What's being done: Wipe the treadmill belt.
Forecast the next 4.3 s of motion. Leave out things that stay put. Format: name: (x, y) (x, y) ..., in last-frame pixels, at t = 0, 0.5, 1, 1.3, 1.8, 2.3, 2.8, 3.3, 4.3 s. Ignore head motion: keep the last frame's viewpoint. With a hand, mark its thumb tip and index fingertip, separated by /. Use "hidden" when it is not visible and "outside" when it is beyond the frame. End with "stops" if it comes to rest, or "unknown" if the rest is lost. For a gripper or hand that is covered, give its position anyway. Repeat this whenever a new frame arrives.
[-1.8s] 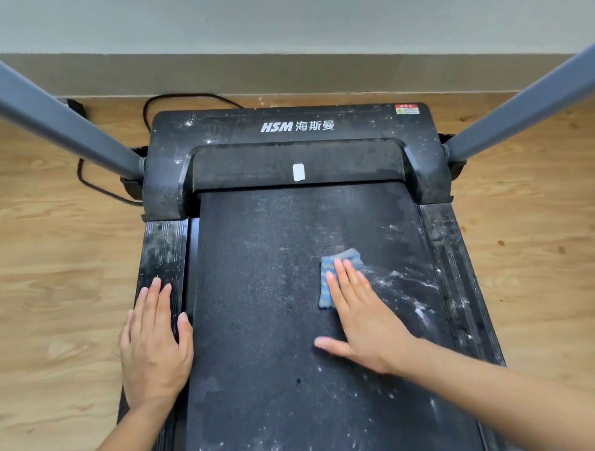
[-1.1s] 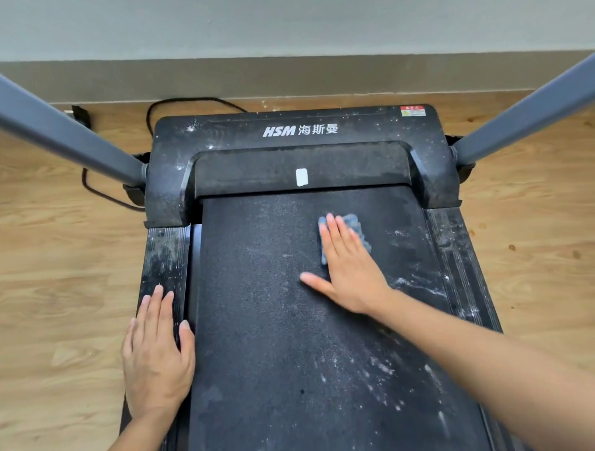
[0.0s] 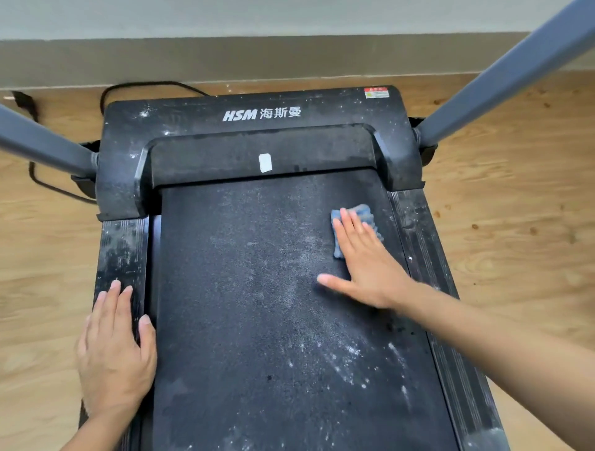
blue-gray striped cleaning cloth: (355, 231) (356, 198) (378, 279) (364, 193) (350, 268) (318, 341) (292, 249) (344, 196) (364, 169)
right hand: (318, 274)/(338, 216) (318, 229)/(343, 185) (345, 328)/(361, 266) (325, 223)/(353, 180) (322, 322)/(333, 256) (303, 425)/(301, 341) (261, 310)/(277, 243) (308, 228)/(332, 182) (377, 193)/(380, 187)

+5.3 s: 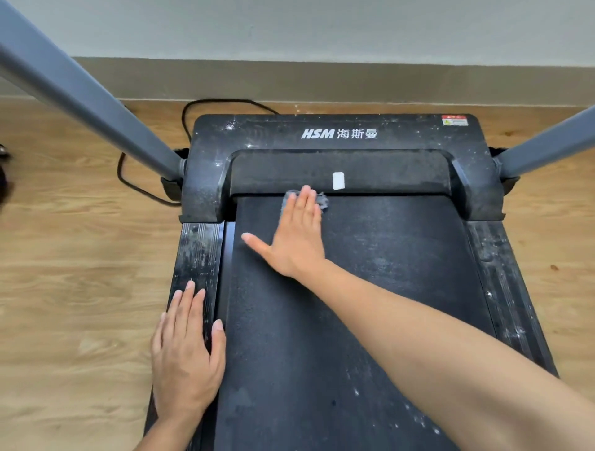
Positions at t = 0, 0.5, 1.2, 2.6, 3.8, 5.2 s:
blue-gray striped cleaning cloth: (305, 205) (337, 226) (440, 216) (324, 254) (260, 310) (331, 351)
left hand: (215, 323)/(198, 294) (221, 324)/(202, 294) (214, 322)/(196, 296) (215, 323)/(197, 297) (189, 340)/(194, 293) (187, 357)/(185, 314)
right hand: (247, 232)/(298, 194) (314, 266)/(328, 212) (401, 228)/(437, 202) (276, 300)/(313, 243) (216, 396)/(243, 304) (311, 426)/(319, 344)

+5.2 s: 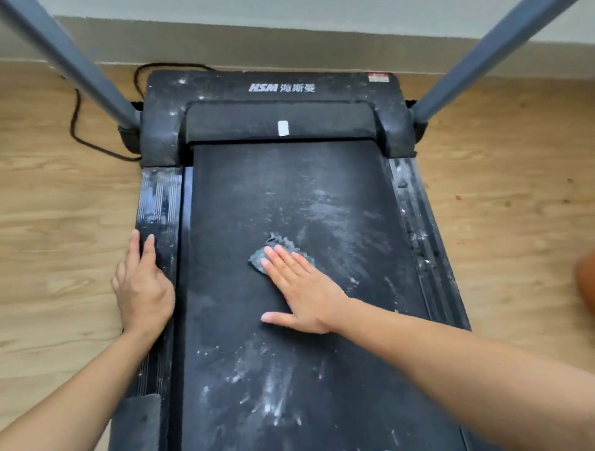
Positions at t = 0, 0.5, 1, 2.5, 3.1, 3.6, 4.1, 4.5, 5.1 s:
blue-gray striped cleaning cloth: (280, 258) (354, 260) (225, 282) (384, 280) (308, 274) (304, 266) (303, 260) (303, 260) (251, 270)
left hand: (157, 273)/(152, 242) (157, 275)/(151, 242) (153, 274)/(150, 241) (320, 320)/(336, 319) (304, 278)/(313, 266) (297, 263)/(297, 254) (287, 261)/(282, 246) (284, 263)/(279, 258) (230, 274)/(224, 260)
right hand: (265, 312)/(271, 255) (305, 304)/(343, 250) (216, 353)/(213, 285) (372, 299)/(380, 296) (342, 265)/(342, 283) (326, 258)/(328, 259) (327, 247)/(335, 241) (323, 245)/(315, 238) (260, 257)/(269, 254)

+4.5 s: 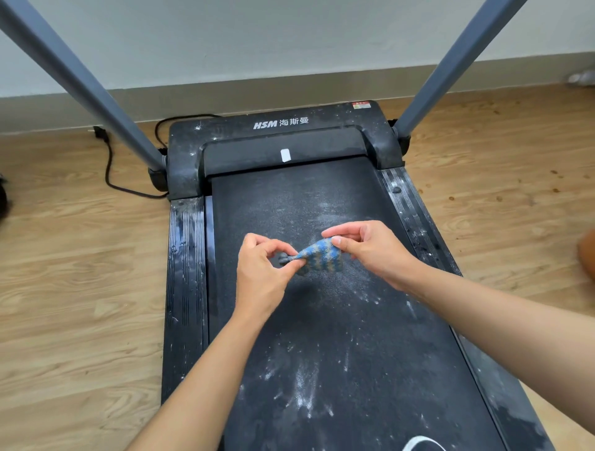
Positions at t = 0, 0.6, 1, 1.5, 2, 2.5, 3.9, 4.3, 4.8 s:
blue-gray striped cleaning cloth: (316, 256) (273, 269) (301, 257) (264, 334) (261, 335) (264, 326) (256, 333) (282, 403) (294, 299)
left hand: (301, 260)/(296, 255) (255, 275)/(249, 264) (210, 313)/(213, 293) (205, 354)/(195, 321) (201, 357)/(196, 323) (203, 356)/(197, 322) (190, 355)/(184, 325) (197, 345)/(183, 319) (207, 344)/(183, 319)
right hand: (331, 241)/(324, 236) (279, 257)/(287, 254) (296, 251)/(301, 242) (254, 365)/(255, 354) (246, 371)/(254, 343) (244, 347)/(256, 334) (226, 358)/(232, 319) (243, 438)/(259, 384) (252, 315)/(276, 277)

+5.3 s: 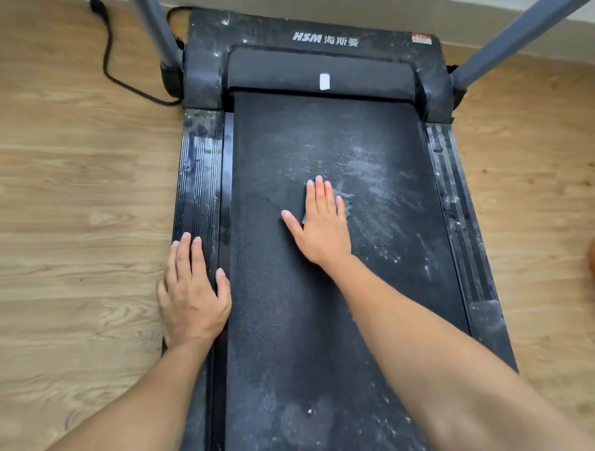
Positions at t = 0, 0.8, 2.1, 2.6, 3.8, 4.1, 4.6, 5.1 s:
blue-gray striped cleaning cloth: (328, 207) (373, 277) (410, 281) (416, 207) (443, 312) (451, 353) (441, 297) (429, 241)
right hand: (287, 213)/(315, 186) (327, 295)/(354, 255) (371, 307)/(388, 262) (378, 218)/(400, 187) (460, 324)/(465, 312) (465, 340)/(448, 333) (404, 311)/(429, 279) (444, 278)/(429, 237)

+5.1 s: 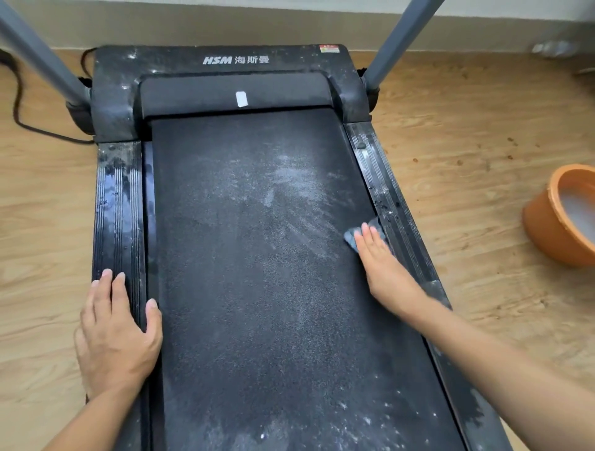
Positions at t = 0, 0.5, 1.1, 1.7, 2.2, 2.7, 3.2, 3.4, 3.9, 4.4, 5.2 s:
blue-gray striped cleaning cloth: (365, 235) (360, 252) (375, 333) (347, 192) (330, 200) (219, 223) (290, 223) (187, 264) (354, 236) (258, 263) (204, 326)
left hand: (151, 304)/(121, 280) (150, 303)/(121, 281) (150, 304)/(122, 280) (152, 304)/(122, 280) (151, 304)/(120, 280) (141, 312)/(123, 281) (134, 327)/(117, 296) (133, 336)/(115, 305) (134, 338)/(117, 305) (126, 339)/(115, 306) (119, 343)/(118, 305)
right hand: (385, 268)/(364, 231) (328, 280)/(350, 236) (390, 343)/(363, 305) (360, 215)/(351, 201) (290, 204)/(325, 182) (198, 244)/(205, 208) (248, 229)/(288, 202) (152, 295)/(166, 250) (310, 228)/(350, 215) (234, 291)/(246, 244) (185, 367)/(186, 310)

